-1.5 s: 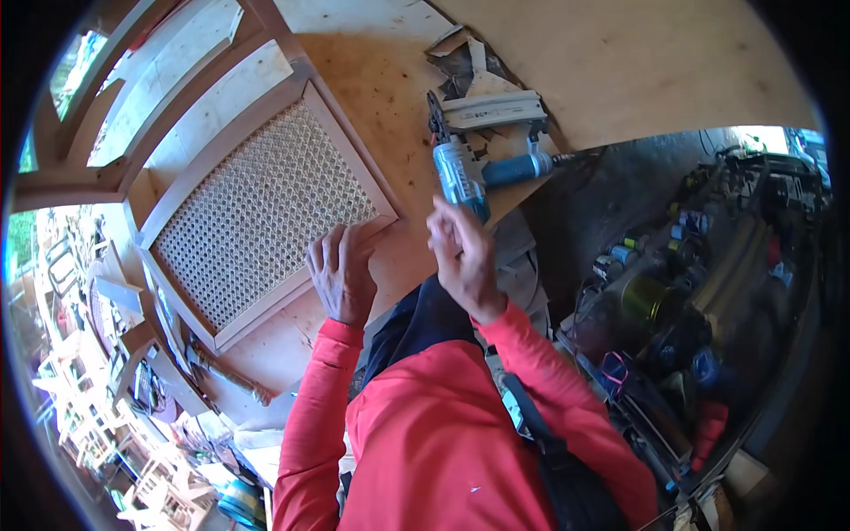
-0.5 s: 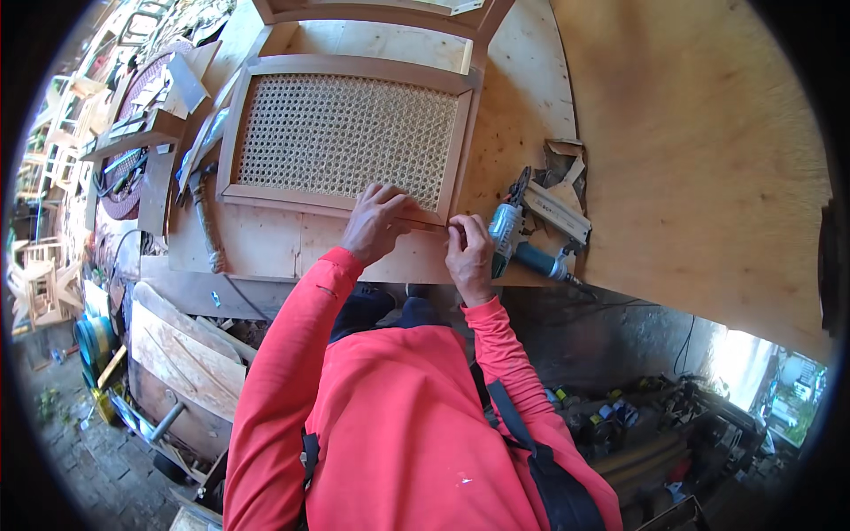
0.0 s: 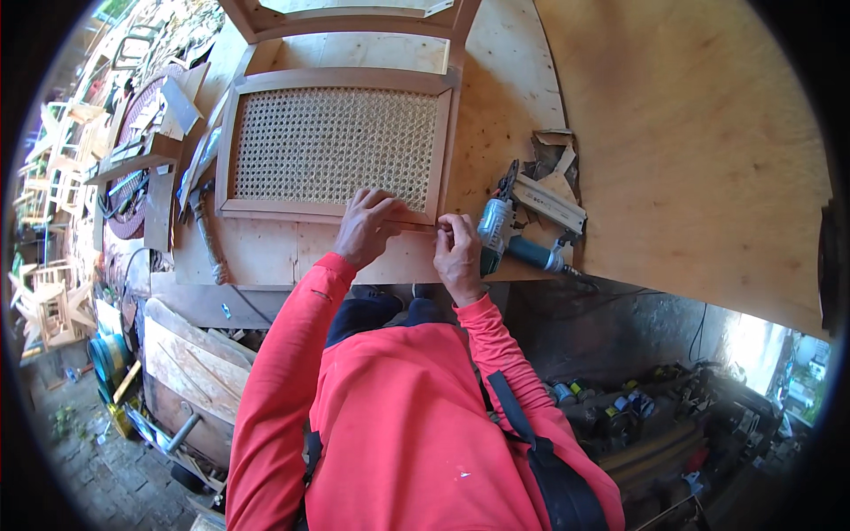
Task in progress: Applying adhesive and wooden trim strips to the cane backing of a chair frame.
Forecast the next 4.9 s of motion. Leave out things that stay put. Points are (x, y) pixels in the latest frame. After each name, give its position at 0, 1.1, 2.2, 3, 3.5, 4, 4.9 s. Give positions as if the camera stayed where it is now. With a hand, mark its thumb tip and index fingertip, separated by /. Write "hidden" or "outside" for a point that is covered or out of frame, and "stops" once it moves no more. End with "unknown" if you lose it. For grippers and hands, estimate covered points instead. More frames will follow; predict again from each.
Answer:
left hand: (397, 230)/(402, 207) (388, 223)/(390, 228) (246, 171)/(232, 163) (246, 162)/(247, 156) (245, 166)/(249, 163) (247, 178)/(245, 167) (244, 174)/(245, 166)
right hand: (442, 232)/(444, 221) (270, 220)/(263, 185) (275, 220)/(268, 201) stops

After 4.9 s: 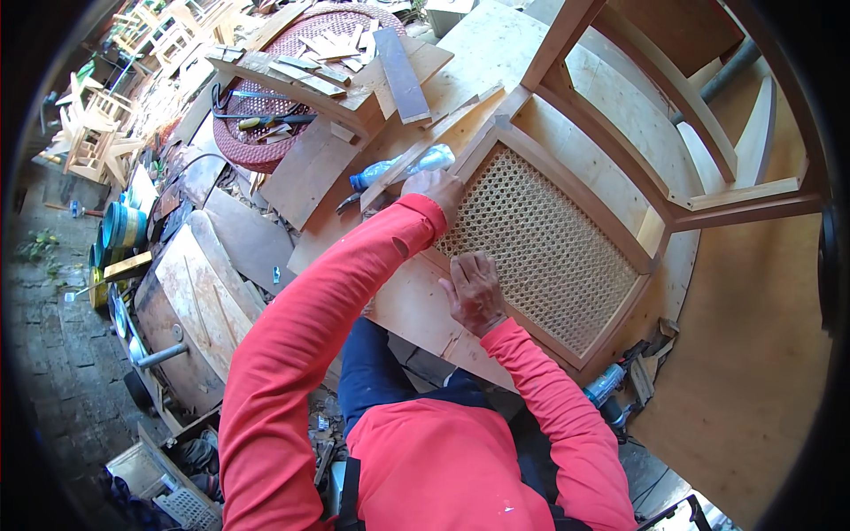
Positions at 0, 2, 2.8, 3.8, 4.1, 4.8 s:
left hand: (439, 212)/(439, 201) (442, 210)/(443, 198) (440, 211)/(438, 194) (454, 203)/(462, 171) (456, 199)/(461, 171) (470, 179)/(471, 158)

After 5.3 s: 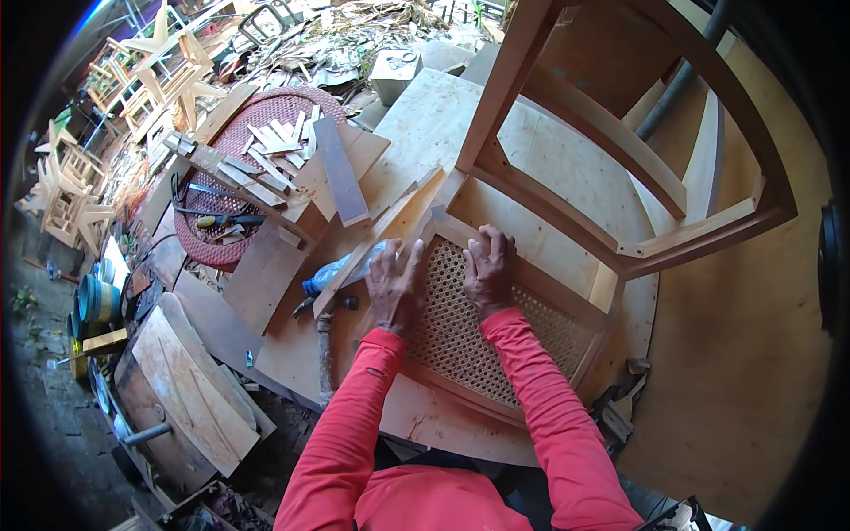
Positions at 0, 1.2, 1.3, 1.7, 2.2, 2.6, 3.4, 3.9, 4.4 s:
left hand: (417, 271)/(419, 241) (420, 270)/(421, 235) (420, 270)/(421, 236) (417, 268)/(420, 237) (413, 273)/(418, 228) (410, 273)/(419, 229) (396, 254)/(406, 216) (431, 229)/(431, 195) (551, 309)/(566, 284)
right hand: (464, 251)/(474, 244) (463, 250)/(473, 249) (463, 250)/(474, 248) (461, 249)/(472, 247) (456, 251)/(465, 244) (454, 250)/(464, 244) (442, 242)/(452, 234) (434, 241)/(443, 232) (429, 222)/(445, 219)

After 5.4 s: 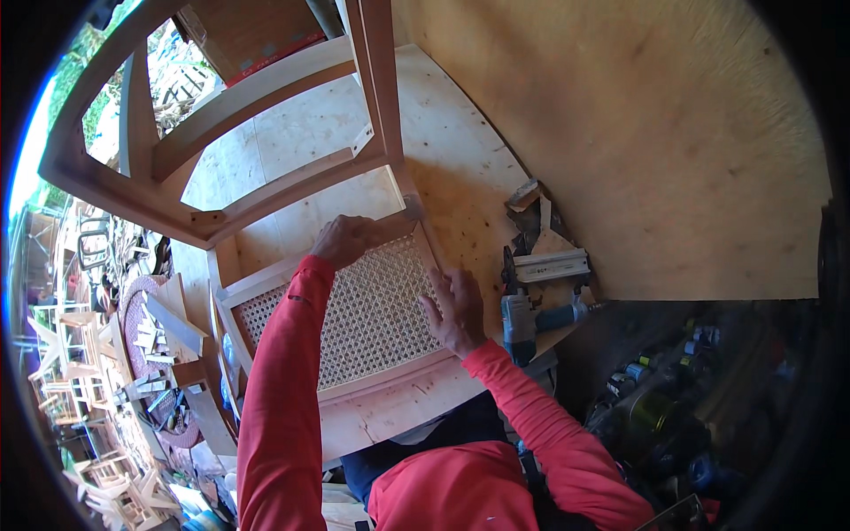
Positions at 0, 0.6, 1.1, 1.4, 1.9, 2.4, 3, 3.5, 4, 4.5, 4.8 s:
left hand: (376, 240)/(375, 231) (375, 240)/(373, 229) (376, 241)/(374, 231) (372, 243)/(372, 233) (371, 234)/(369, 225) (365, 234)/(365, 222) (358, 231)/(360, 219) (355, 225)/(357, 215) (360, 228)/(362, 217) (364, 229)/(367, 221) (374, 233)/(372, 223)
right hand: (425, 297)/(432, 269) (429, 289)/(430, 265) (428, 282)/(445, 249) (426, 285)/(438, 256) (428, 282)/(433, 243) (427, 284)/(428, 250) (414, 345)/(413, 311) (399, 373)/(403, 349) (400, 375)/(405, 350) (405, 374)/(407, 350) (436, 396)/(442, 372)

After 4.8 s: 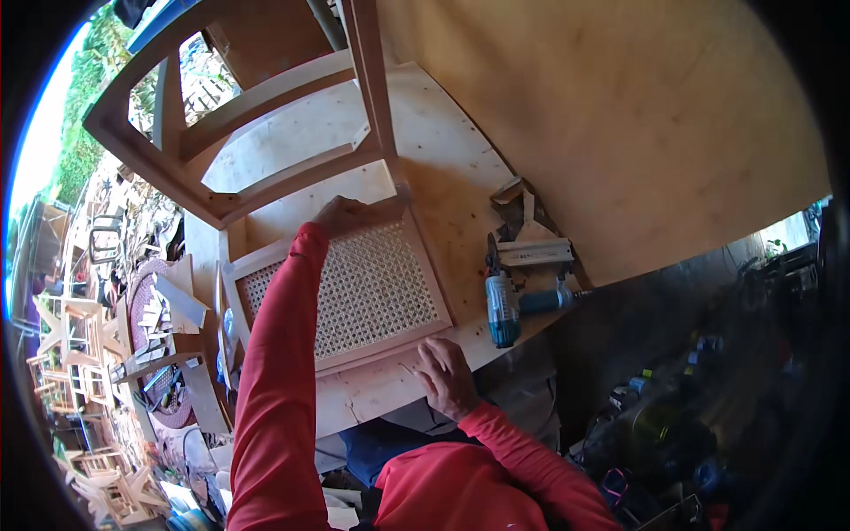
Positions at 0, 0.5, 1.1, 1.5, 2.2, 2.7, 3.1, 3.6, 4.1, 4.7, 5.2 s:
plastic glue bottle with blue cap: (223, 338) (223, 338) (223, 338) (231, 340) (239, 332) (209, 349) (230, 388) (215, 362) (283, 361) (238, 352) (254, 315)
long mitred wooden trim strip: (319, 236) (319, 236) (319, 236) (319, 236) (319, 236) (312, 235) (237, 189) (298, 315) (313, 316) (319, 298) (365, 284)
left hand: (366, 222)/(365, 215) (426, 296)/(423, 265) (238, 416)/(241, 420) (237, 368)/(222, 368) (243, 352)/(225, 339) (222, 365)/(201, 358) (216, 397)/(220, 378) (211, 378)/(199, 366) (274, 429)/(272, 373) (258, 369)/(243, 361) (258, 333)/(240, 333)
right hand: (418, 374)/(422, 345) (567, 332)/(578, 320) (384, 323)/(377, 308) (309, 288)/(300, 276) (316, 260)/(306, 249) (322, 241)/(312, 230) (275, 216)/(267, 207) (302, 311)/(286, 305) (303, 311)/(295, 308) (323, 297)/(309, 289) (375, 282)/(363, 268)

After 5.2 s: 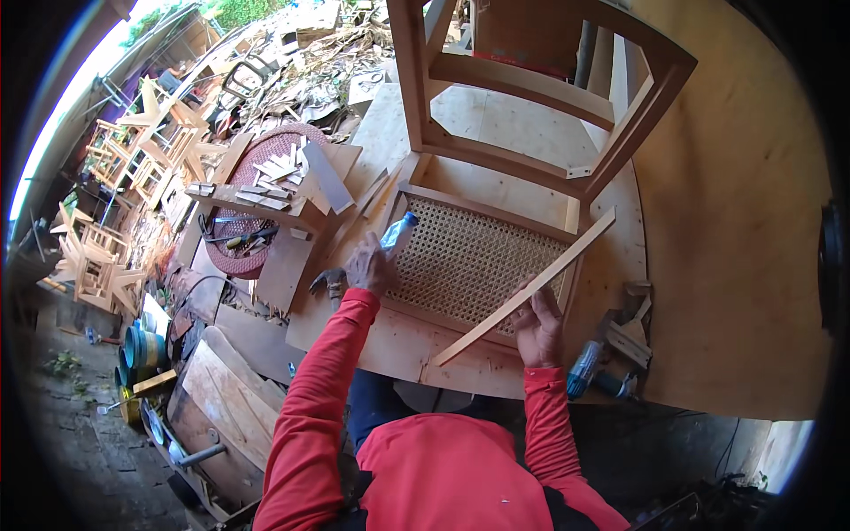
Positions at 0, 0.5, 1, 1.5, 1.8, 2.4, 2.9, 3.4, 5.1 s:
plastic glue bottle with blue cap: (393, 239) (403, 252) (396, 274) (385, 253) (392, 254) (429, 277) (430, 280) (449, 275) (441, 284)
long mitred wooden trim strip: (529, 289) (582, 327) (571, 281) (589, 273) (579, 275) (526, 305) (439, 325) stops
short mitred wooden trim strip: (388, 232) (405, 259) (412, 253) (412, 253) (412, 253) (412, 253) (412, 253) (412, 253) hidden
short mitred wooden trim strip: (566, 289) (566, 289) (567, 304) (550, 310) (546, 315) (570, 306) stops
left hand: (389, 256)/(373, 244) (394, 266)/(381, 255) (396, 290)/(377, 277) (384, 267)/(371, 257) (397, 274)/(382, 262) (418, 300)/(422, 273) (419, 301)/(409, 275) (431, 294)/(430, 262) (404, 299)/(420, 275)
right hand: (540, 294)/(536, 278) (589, 318)/(583, 315) (558, 295)/(574, 299) (574, 286)/(580, 304) (577, 287)/(582, 301) (513, 319)/(510, 306) (422, 350)/(425, 334) (424, 351)/(427, 336) (428, 346)/(426, 327)

